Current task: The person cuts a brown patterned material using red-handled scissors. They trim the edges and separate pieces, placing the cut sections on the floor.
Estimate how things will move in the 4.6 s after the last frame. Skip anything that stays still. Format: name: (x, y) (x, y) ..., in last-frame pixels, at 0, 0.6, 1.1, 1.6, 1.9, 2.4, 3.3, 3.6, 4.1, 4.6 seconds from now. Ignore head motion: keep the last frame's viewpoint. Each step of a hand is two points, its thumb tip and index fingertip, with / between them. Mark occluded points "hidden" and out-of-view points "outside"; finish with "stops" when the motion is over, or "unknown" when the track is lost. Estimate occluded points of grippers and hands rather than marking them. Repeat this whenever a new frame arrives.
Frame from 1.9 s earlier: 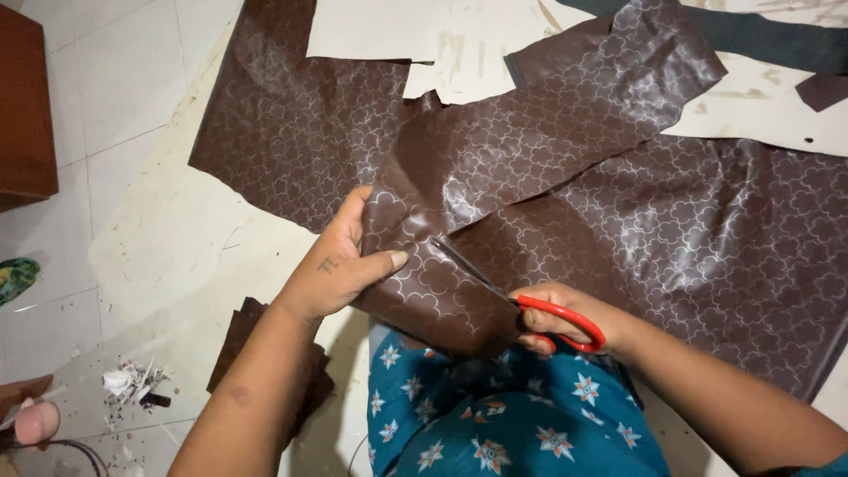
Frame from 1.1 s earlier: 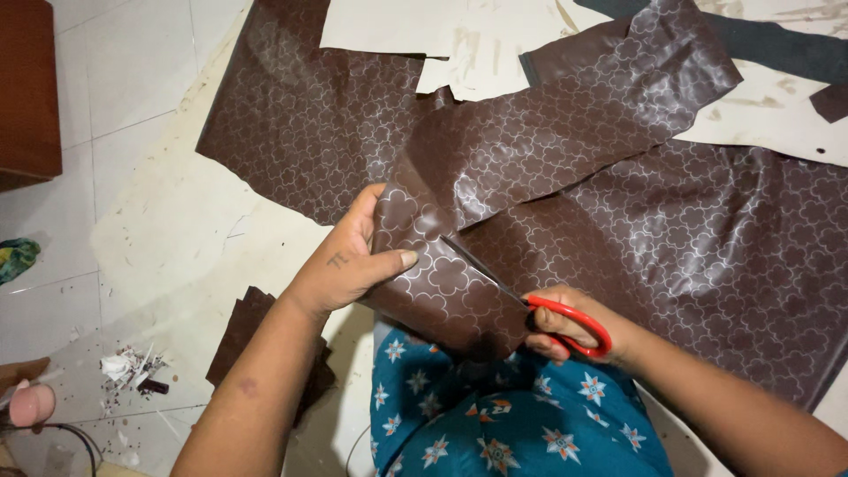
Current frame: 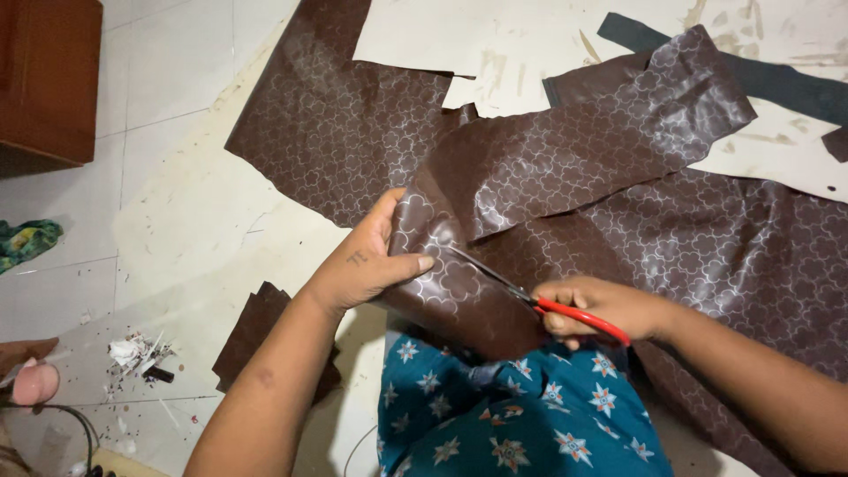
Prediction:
red-handled scissors: (537, 302) (522, 303) (520, 308) (518, 309) (518, 309) (522, 305) (493, 306) (485, 306) (489, 300) (483, 306)
long brown patterned strip: (580, 152) (586, 156) (586, 156) (586, 158) (586, 158) (583, 157) (566, 152) (553, 158) (540, 158) (540, 162)
brown patterned rectangular piece: (457, 302) (470, 318) (470, 321) (473, 323) (470, 322) (472, 323) (463, 327) stops
left hand: (428, 263)/(431, 196) (445, 284)/(451, 219) (437, 283)/(449, 224) (438, 285)/(448, 224) (438, 283)/(449, 222) (425, 279)/(441, 223) (391, 294)/(417, 236) (374, 290)/(403, 237) (370, 285)/(397, 232) (373, 290)/(401, 239)
right hand: (543, 324)/(552, 329) (523, 322)/(512, 327) (524, 325)/(537, 333) (528, 329)/(538, 335) (525, 331)/(539, 338) (533, 323)/(529, 330) (503, 314)/(513, 332) (496, 319)/(509, 330) (488, 322)/(471, 303) (478, 325)/(461, 315)

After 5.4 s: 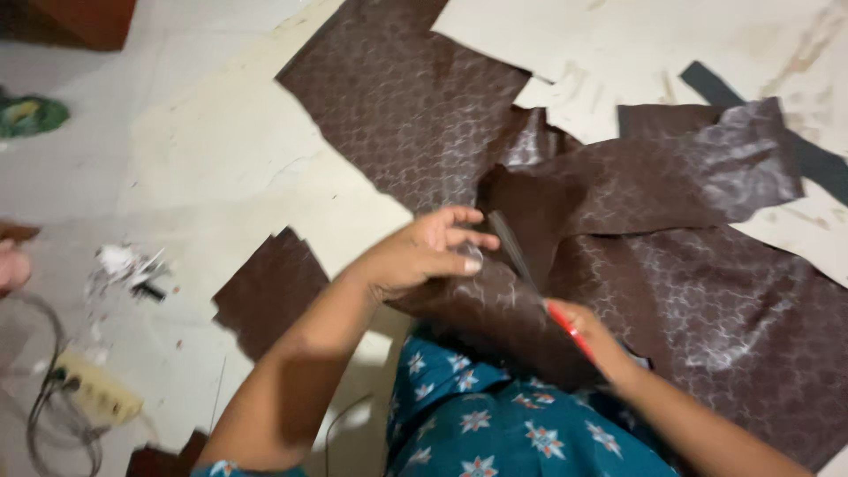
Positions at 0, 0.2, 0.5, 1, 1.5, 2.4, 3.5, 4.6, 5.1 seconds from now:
red-handled scissors: (543, 299) (570, 290) (587, 282) (563, 207) (445, 257) (690, 124) outside hidden hidden
long brown patterned strip: (643, 186) (643, 186) (643, 186) (651, 177) (611, 211) (589, 70) outside outside hidden
brown patterned rectangular piece: (490, 318) (414, 256) (318, 248) (356, 271) stops
left hand: (472, 266)/(488, 224) (359, 219)/(364, 194) (228, 264)/(218, 261) (479, 258)/(473, 233) (530, 245)/(518, 227) (601, 109)/(605, 112) outside outside unknown
right hand: (561, 332)/(538, 315) (570, 303)/(561, 336) (566, 292)/(563, 305) (531, 197)/(546, 203) (460, 260)/(468, 240) (662, 112)/(654, 115) (817, 55)/(803, 78) unknown

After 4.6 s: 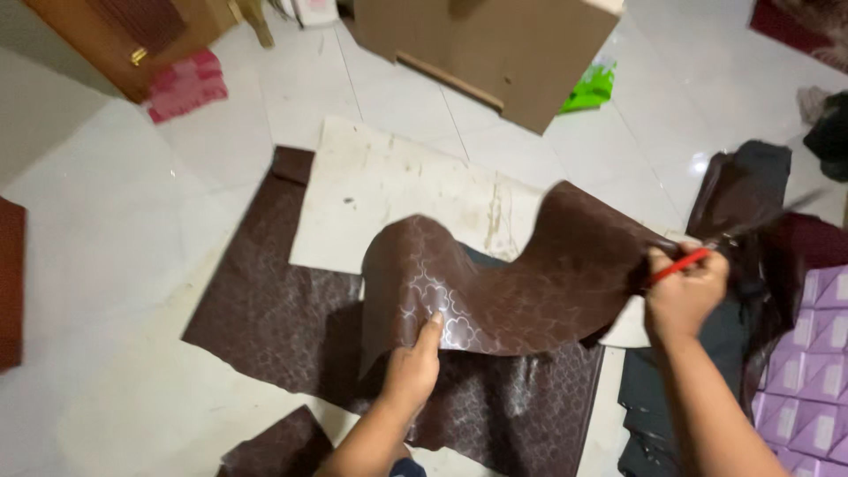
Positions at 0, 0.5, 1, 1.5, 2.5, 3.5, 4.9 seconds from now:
red-handled scissors: (709, 248) outside (847, 27) outside outside outside (647, 34)
long brown patterned strip: (523, 291) (565, 176) (626, 61) outside outside outside outside
left hand: (435, 317)/(435, 321) (438, 166)/(461, 173) (530, 70)/(516, 79) outside outside (599, 3)/(599, 38) (615, 20)/(617, 30)
right hand: (656, 248)/(686, 246) (777, 167)/(826, 160) (778, 44)/(800, 48) outside outside outside (647, 31)/(643, 56)

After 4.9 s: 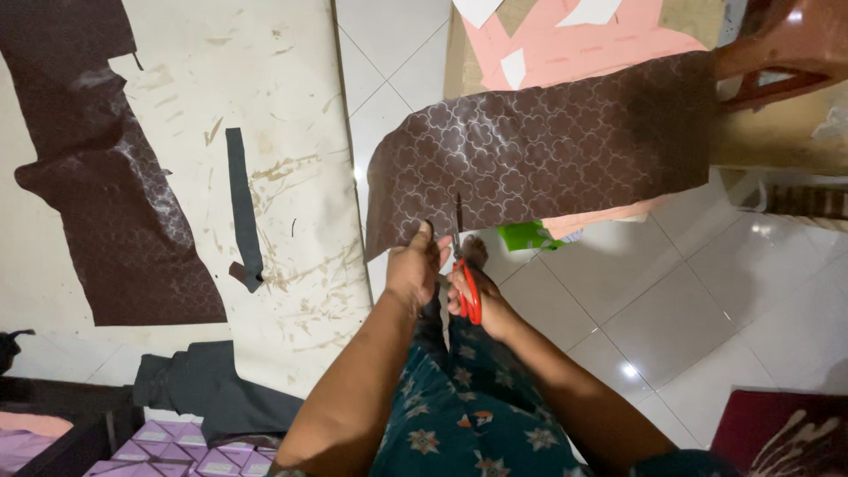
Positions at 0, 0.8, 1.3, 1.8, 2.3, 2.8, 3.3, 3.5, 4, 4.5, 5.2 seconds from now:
red-handled scissors: (462, 265) (455, 249) (453, 252) (454, 253) (459, 250) (458, 249) (461, 236) (461, 238) (461, 228) (463, 227) (466, 213)
long brown patterned strip: (543, 152) (542, 140) (550, 144) (549, 143) (549, 144) (549, 145) (549, 139) (548, 141) (551, 141) (549, 145) (551, 137)
left hand: (431, 208)/(443, 219) (422, 195)/(432, 204) (421, 203)/(429, 213) (421, 200)/(430, 210) (421, 205)/(432, 214) (419, 204)/(426, 208) (428, 210)/(436, 227) (428, 213)/(436, 232) (424, 215)/(436, 232) (423, 218)/(433, 231) (429, 216)/(441, 228)
right hand: (449, 263)/(435, 270) (448, 248)/(430, 252) (448, 261)/(429, 267) (454, 259)/(433, 271) (461, 257)/(441, 278) (463, 258)/(445, 281) (464, 231)/(436, 260) (463, 235)/(443, 263) (460, 221)/(440, 246) (472, 223)/(447, 253) (471, 213)/(446, 240)

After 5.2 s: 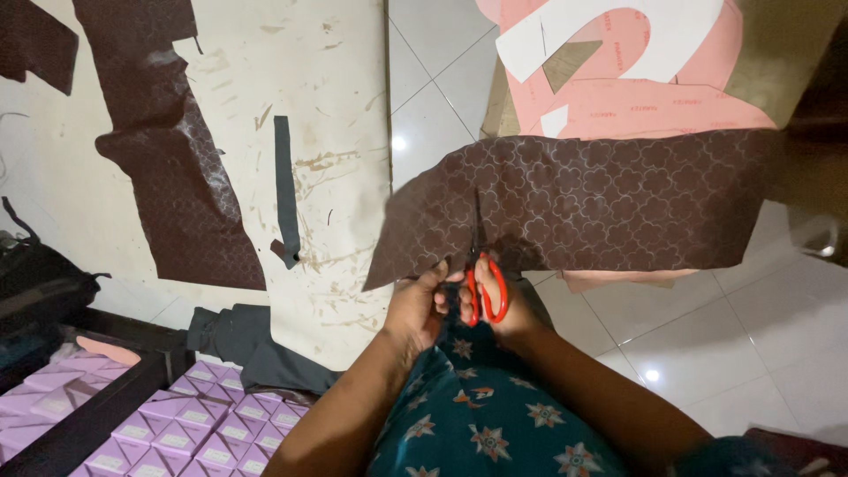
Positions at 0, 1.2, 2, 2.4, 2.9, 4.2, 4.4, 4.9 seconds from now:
red-handled scissors: (481, 261) (489, 241) (491, 247) (489, 251) (487, 235) (490, 212) (491, 210) (485, 201)
long brown patterned strip: (576, 203) (586, 207) (595, 205) (594, 210) (595, 213) (609, 215) stops
left hand: (444, 263)/(454, 273) (441, 257)/(449, 260) (438, 259)/(444, 261) (435, 264)/(439, 265) (434, 270)/(441, 271) (422, 273)/(426, 272) stops
right hand: (485, 263)/(459, 284) (491, 237)/(467, 265) (495, 247)/(476, 273) (491, 251)/(474, 276) (485, 233)/(468, 255) (494, 208)/(497, 230) (493, 205)/(493, 233) (487, 191)/(492, 217)

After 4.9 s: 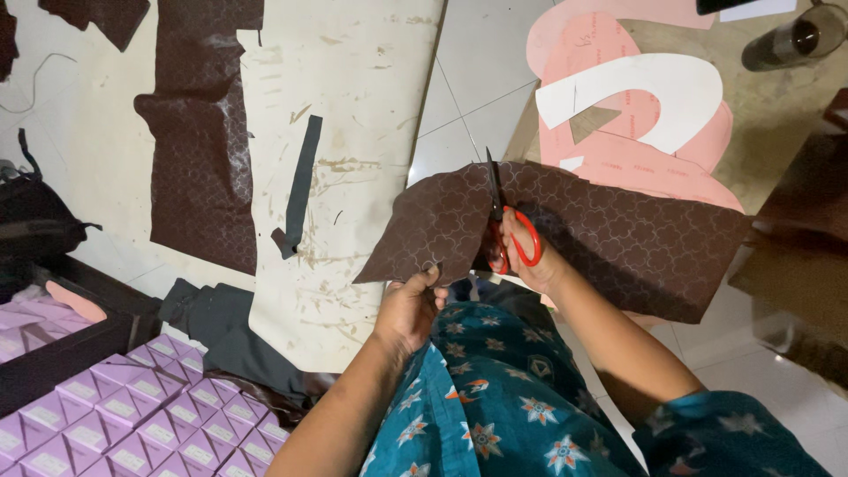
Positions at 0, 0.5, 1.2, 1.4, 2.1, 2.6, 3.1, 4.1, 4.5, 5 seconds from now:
red-handled scissors: (504, 217) (502, 215) (502, 211) (501, 212) (497, 211) (496, 209) (501, 205) (612, 141) (609, 162) (609, 162)
long brown patterned strip: (610, 245) (609, 248) (612, 247) (611, 247) (612, 248) (606, 249) (617, 243) (652, 263) stops
brown patterned squarish piece: (432, 228) (432, 229) (432, 232) (431, 232) (430, 232) (430, 230) (427, 229) (529, 210) (523, 208) (514, 207)
left hand: (433, 268)/(436, 272) (433, 268)/(436, 275) (430, 270)/(436, 274) (430, 271)/(435, 275) (434, 271)/(434, 281) (436, 269)/(436, 276) (431, 264)/(435, 265) (596, 281)/(599, 298) (606, 289)/(567, 226) (617, 270)/(561, 225)
right hand: (508, 209)/(506, 233) (503, 215)/(497, 240) (501, 201)/(493, 211) (504, 207)/(488, 204) (496, 207)/(465, 205) (491, 200)/(467, 209) (498, 193)/(497, 225) (601, 184)/(639, 152) (605, 185)/(633, 158) (607, 178)/(630, 154)

